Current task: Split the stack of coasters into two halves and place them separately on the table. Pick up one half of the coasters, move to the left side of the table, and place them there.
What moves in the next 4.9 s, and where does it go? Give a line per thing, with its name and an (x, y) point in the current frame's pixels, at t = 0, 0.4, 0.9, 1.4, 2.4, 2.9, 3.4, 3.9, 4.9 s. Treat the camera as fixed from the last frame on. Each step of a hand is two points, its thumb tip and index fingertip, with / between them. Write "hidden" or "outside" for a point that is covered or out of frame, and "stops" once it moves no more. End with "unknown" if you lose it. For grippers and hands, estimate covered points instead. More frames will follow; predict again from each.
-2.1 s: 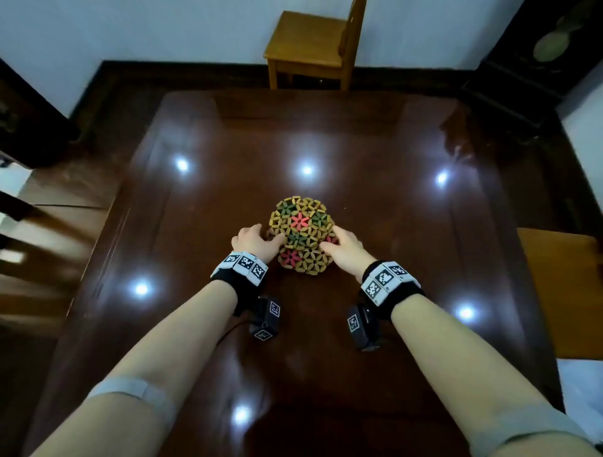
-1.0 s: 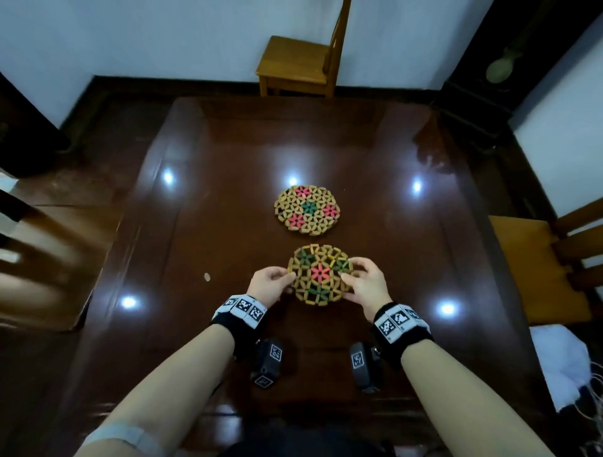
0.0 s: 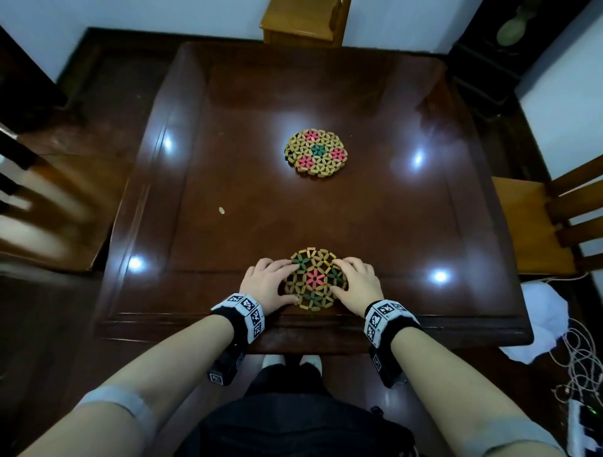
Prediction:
round bamboo coaster with green center: (317, 153) (317, 153) (317, 153) (317, 153) (317, 153) (316, 145) (319, 136) (300, 189) (94, 250)
left hand: (299, 296)/(298, 261) (295, 297)/(301, 262) (292, 296)/(302, 262) (294, 296)/(302, 261) (285, 203)/(279, 200) (305, 171)/(301, 148) (301, 159)/(294, 146) (268, 193)/(261, 196) (77, 251)/(69, 248)
right hand: (331, 284)/(335, 259) (329, 296)/(338, 273) (328, 298)/(337, 275) (330, 295)/(338, 271) (353, 212)/(358, 202) (337, 152)/(352, 153) (338, 137)/(338, 142) (325, 186)/(325, 182) (131, 265)/(147, 233)

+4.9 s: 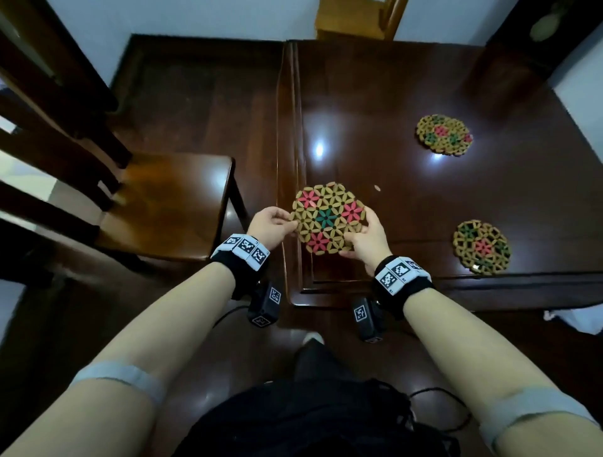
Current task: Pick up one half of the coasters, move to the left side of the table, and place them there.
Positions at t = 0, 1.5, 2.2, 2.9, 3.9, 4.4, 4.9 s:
round bamboo coaster with green center: (327, 218) (345, 133) (342, 138) (328, 136) (329, 136) (328, 136) (328, 131)
left hand: (298, 222)/(292, 219) (331, 125)/(322, 123) (336, 125)/(358, 125) (320, 124)/(341, 128) (320, 123)/(342, 127) (319, 122)/(341, 126) (325, 116)/(347, 118)
right hand: (346, 233)/(353, 205) (348, 146)/(374, 142) (335, 154)/(360, 153) (322, 153)/(347, 151) (322, 152)/(347, 149) (321, 152)/(346, 148) (322, 147)/(352, 146)

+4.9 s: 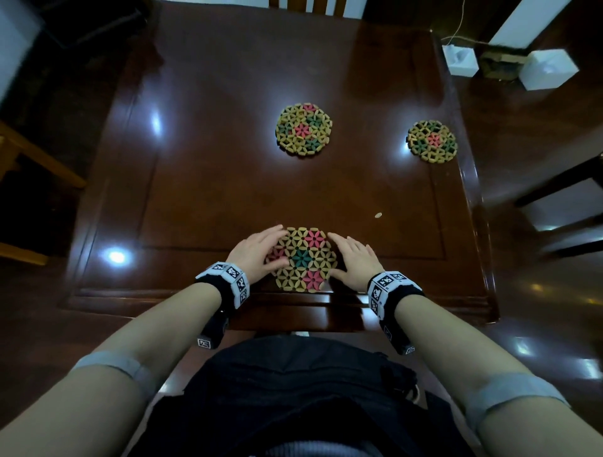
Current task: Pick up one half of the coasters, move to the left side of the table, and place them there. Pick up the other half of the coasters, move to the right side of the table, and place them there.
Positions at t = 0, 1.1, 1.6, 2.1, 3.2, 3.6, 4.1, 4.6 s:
round bamboo coaster with pink center: (303, 130) (303, 130) (303, 130) (303, 130) (303, 130) (303, 129) (297, 116) (229, 77)
left hand: (289, 261)/(287, 231) (56, 221)/(69, 224) (5, 194)/(19, 204) (65, 121)/(66, 137) (194, 77)/(193, 84) (236, 82)/(235, 89) (238, 72)/(238, 81) (224, 60)/(216, 66)
right hand: (329, 269)/(329, 232) (124, 250)/(127, 228) (62, 227)/(71, 215) (103, 170)/(102, 167) (225, 113)/(239, 123) (287, 122)/(284, 148) (276, 121)/(287, 128) (210, 77)/(215, 75)

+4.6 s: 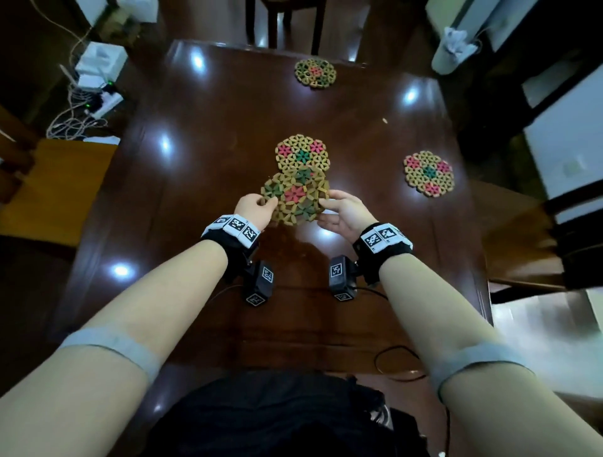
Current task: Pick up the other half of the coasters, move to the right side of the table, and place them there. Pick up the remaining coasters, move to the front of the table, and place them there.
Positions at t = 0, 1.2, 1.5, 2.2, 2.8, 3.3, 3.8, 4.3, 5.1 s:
round bamboo coaster with pink center: (296, 195) (297, 290) (295, 293) (294, 298) stops
round bamboo coaster with green center: (302, 155) (302, 155) (302, 155) (302, 155) (302, 155) (302, 155) (303, 155) (301, 176) (208, 199)
left hand: (279, 196)/(271, 213) (277, 284)/(267, 287) (276, 289)/(265, 275) (273, 292)/(263, 278) (267, 261)/(260, 261) (272, 208)/(262, 205) (282, 152)/(260, 151) (288, 167)/(280, 179) (190, 182)/(193, 184)
right hand: (318, 202)/(318, 195) (320, 302)/(324, 303) (318, 306)/(325, 309) (318, 308)/(325, 308) (328, 295)/(332, 299) (335, 226)/(339, 223) (326, 164)/(336, 161) (321, 180)/(321, 180) (233, 205)/(231, 219)

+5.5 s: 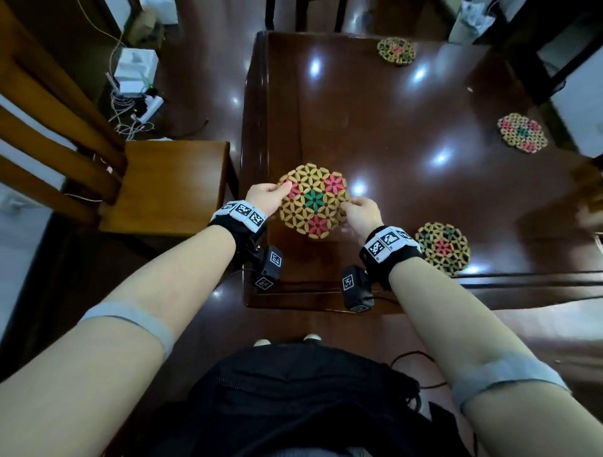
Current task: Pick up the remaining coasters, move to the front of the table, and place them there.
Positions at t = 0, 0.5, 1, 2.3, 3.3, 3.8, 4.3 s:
round bamboo coaster with green center: (313, 200) (286, 186) (267, 165) (327, 126) (306, 127) (304, 126) (296, 127)
left hand: (292, 181)/(289, 190) (259, 171)/(260, 179) (243, 142)/(243, 148) (324, 112)/(322, 113) (296, 121)/(324, 121) (292, 119)/(322, 122) (285, 119)/(317, 118)
right hand: (342, 204)/(337, 206) (311, 189)/(313, 182) (280, 179)/(300, 170) (329, 138)/(360, 140) (297, 141)/(324, 138) (295, 138)/(328, 140) (285, 141)/(317, 142)

